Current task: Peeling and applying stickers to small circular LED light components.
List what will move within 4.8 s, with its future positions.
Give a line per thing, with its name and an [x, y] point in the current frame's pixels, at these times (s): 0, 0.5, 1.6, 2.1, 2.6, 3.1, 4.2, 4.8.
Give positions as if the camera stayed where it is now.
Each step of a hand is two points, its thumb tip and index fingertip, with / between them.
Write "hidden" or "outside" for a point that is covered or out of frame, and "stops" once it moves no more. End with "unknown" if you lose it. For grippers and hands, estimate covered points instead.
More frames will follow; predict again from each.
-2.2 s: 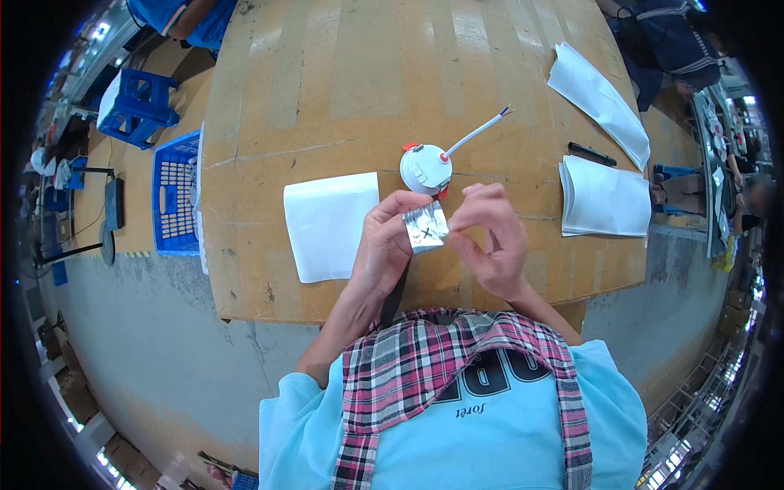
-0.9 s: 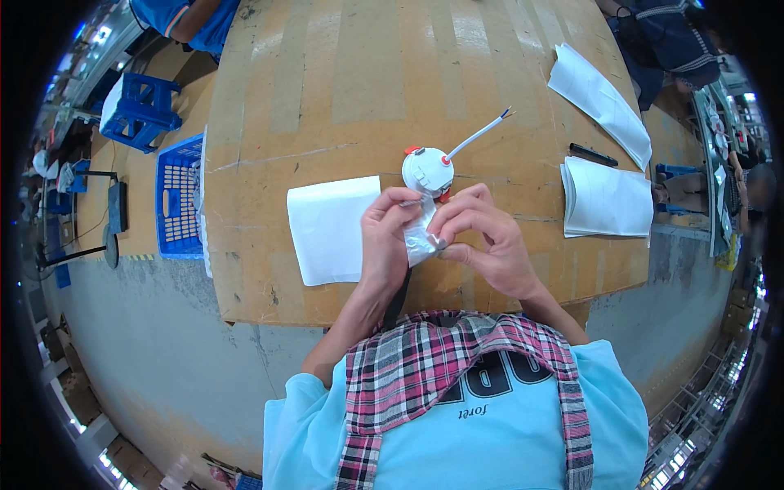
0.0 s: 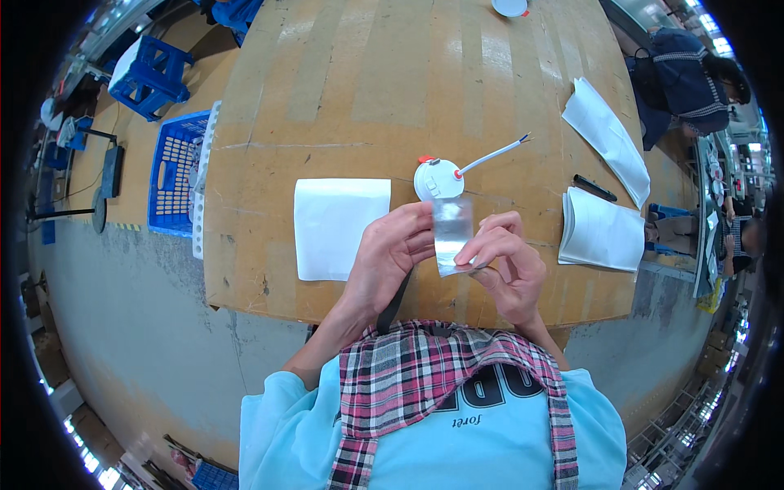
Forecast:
left hand: [407, 210]/[437, 204] [427, 218]/[437, 204] [420, 210]/[427, 209] [422, 224]/[427, 219] [428, 223]/[431, 207] [430, 222]/[437, 220] stops
right hand: [465, 272]/[477, 265] [460, 254]/[470, 245] [465, 242]/[490, 211] [464, 250]/[493, 215] [461, 233]/[479, 196] [462, 232]/[481, 192] stops

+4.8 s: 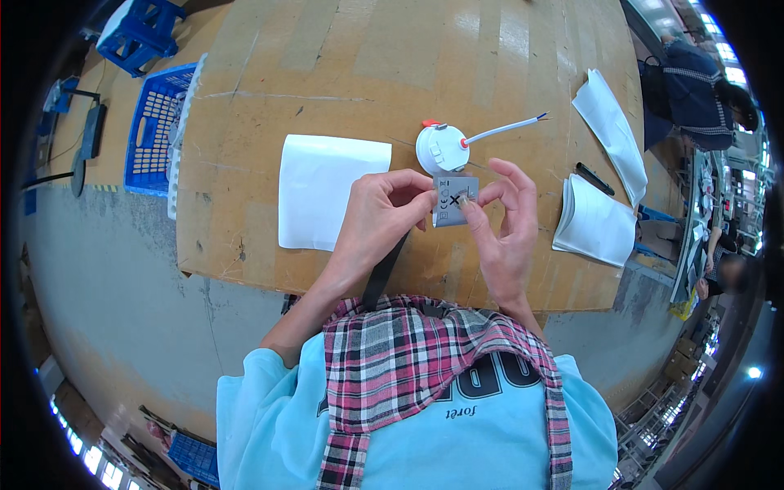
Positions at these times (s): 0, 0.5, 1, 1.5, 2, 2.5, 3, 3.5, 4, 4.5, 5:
silver printed label sticker: [456, 201] [456, 202] [457, 203] [457, 203] [456, 202] [463, 200] [467, 207] [469, 209] [448, 162] [454, 58] [465, 47]
right hand: [466, 206]/[494, 163] [465, 206]/[492, 162] [466, 205]/[493, 163] [466, 207]/[493, 162] [466, 206]/[493, 162] [476, 210]/[500, 156] [479, 213]/[490, 156] [472, 218]/[479, 165] [537, 173]/[568, 132] [466, 143]/[466, 140] [446, 125]/[439, 137]

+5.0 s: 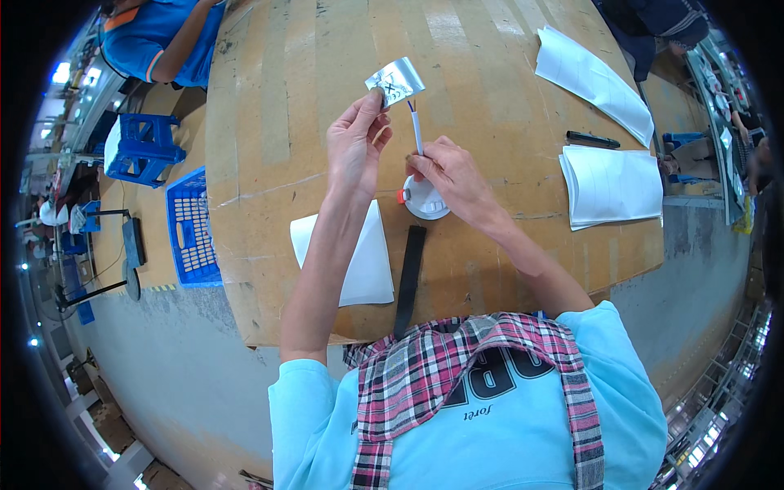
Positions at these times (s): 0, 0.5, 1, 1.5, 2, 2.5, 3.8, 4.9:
silver printed label sticker: [396, 82] [385, 85] [404, 122] [402, 140] [399, 145] [399, 143] [403, 150] [404, 153]
round white LED light with cable and red clips: [428, 195] [428, 199] [430, 199] [430, 199] [431, 201] [430, 198] [430, 206] [423, 214]
left hand: [371, 96]/[380, 99] [360, 100]/[369, 103] [382, 130]/[389, 130] [382, 144]/[387, 147] [378, 150]/[383, 148] [377, 146]/[382, 148] [379, 148]/[386, 150] [378, 141]/[385, 138]
right hand: [413, 161]/[415, 172] [413, 163]/[412, 174] [412, 162]/[412, 173] [414, 163]/[412, 170] [416, 164]/[412, 171] [415, 165]/[413, 168] [422, 130]/[415, 124] [424, 136]/[416, 131]

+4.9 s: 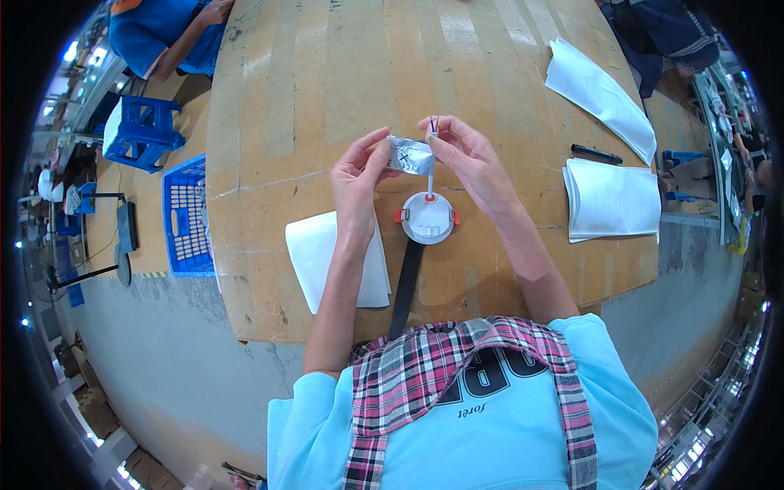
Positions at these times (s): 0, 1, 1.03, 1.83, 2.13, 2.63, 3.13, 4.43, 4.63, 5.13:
round white LED light with cable and red clips: [426, 218] [424, 219] [422, 220] [425, 219] [425, 219] [425, 221] [431, 223] [435, 217] [435, 211] [436, 204]
left hand: [385, 142]/[392, 139] [395, 131]/[405, 136] [394, 132]/[404, 136] [386, 139]/[396, 143] [382, 142]/[392, 145] [386, 146]/[394, 150] [382, 153]/[396, 155] [392, 154]/[399, 157] [390, 155]/[397, 158] [383, 147]/[382, 139]
right hand: [432, 141]/[425, 134] [433, 139]/[434, 139] [432, 139]/[433, 140] [430, 145]/[432, 143] [430, 144]/[434, 142] [432, 145]/[437, 143] [434, 147]/[438, 143] [428, 157]/[440, 140] [427, 153]/[441, 133] [437, 141]/[435, 140]

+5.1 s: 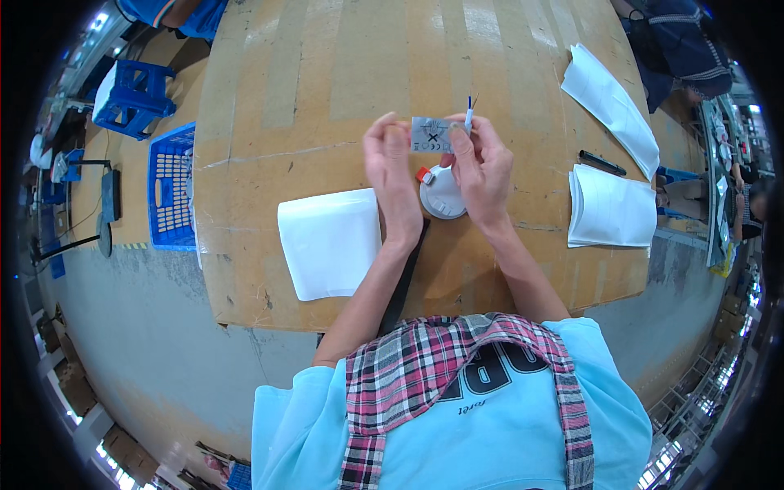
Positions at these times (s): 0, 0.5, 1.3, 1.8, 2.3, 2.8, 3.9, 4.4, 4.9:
silver printed label sticker: [431, 135] [438, 134] [427, 144] [425, 140] [452, 111] [463, 120] [444, 125] [427, 143] [435, 120]
round white LED light with cable and red clips: [443, 194] [445, 198] [449, 206] [446, 203] [452, 189] [450, 204] [455, 179] [445, 198] [452, 187]
left hand: [394, 127]/[393, 119] [419, 125]/[423, 128] [421, 136]/[424, 138] [411, 132]/[419, 133] [465, 162]/[449, 140] [471, 170]/[471, 163] [455, 146]/[449, 139] [403, 125]/[411, 128] [439, 145]/[433, 130]
right hand: [453, 128]/[449, 127] [457, 126]/[447, 141] [443, 134]/[438, 141] [448, 129]/[436, 146] [492, 109]/[469, 120] [471, 141]/[471, 117] [473, 120]/[464, 123] [450, 133]/[440, 133] [464, 122]/[456, 113]

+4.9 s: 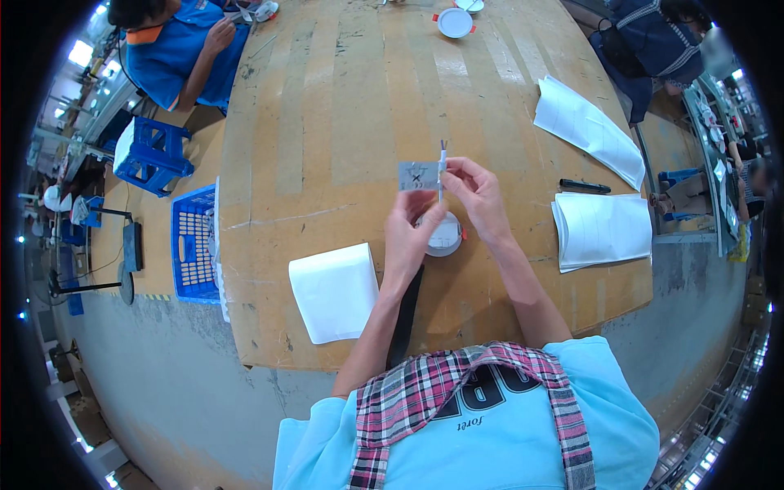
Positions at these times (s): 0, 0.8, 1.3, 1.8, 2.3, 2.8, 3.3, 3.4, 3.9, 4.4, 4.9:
round white LED light with cable and red clips: [441, 233] [442, 253] outside hidden hidden hidden hidden hidden hidden hidden hidden
folded white backing paper: [334, 293] [334, 293] [334, 293] [334, 293] [337, 299] [206, 321] [253, 291] [272, 272] [363, 212] hidden hidden
left hand: [425, 198]/[421, 185] [446, 236]/[443, 227] outside [414, 90]/[415, 87] [322, 273]/[311, 246] [203, 336]/[206, 321] [257, 310]/[257, 300] [272, 292]/[270, 282] [358, 222]/[358, 217] [369, 236]/[376, 236] [201, 249]/[206, 237]
right hand: [444, 175]/[437, 167] [454, 166]/[446, 169] [501, 144]/[500, 128] [444, 169]/[437, 166] [439, 170]/[431, 170] [449, 156]/[443, 155] [304, 237]/[297, 235] [299, 254]/[289, 253] [318, 267]/[299, 265] [302, 279]/[286, 274] [269, 274]/[266, 271]

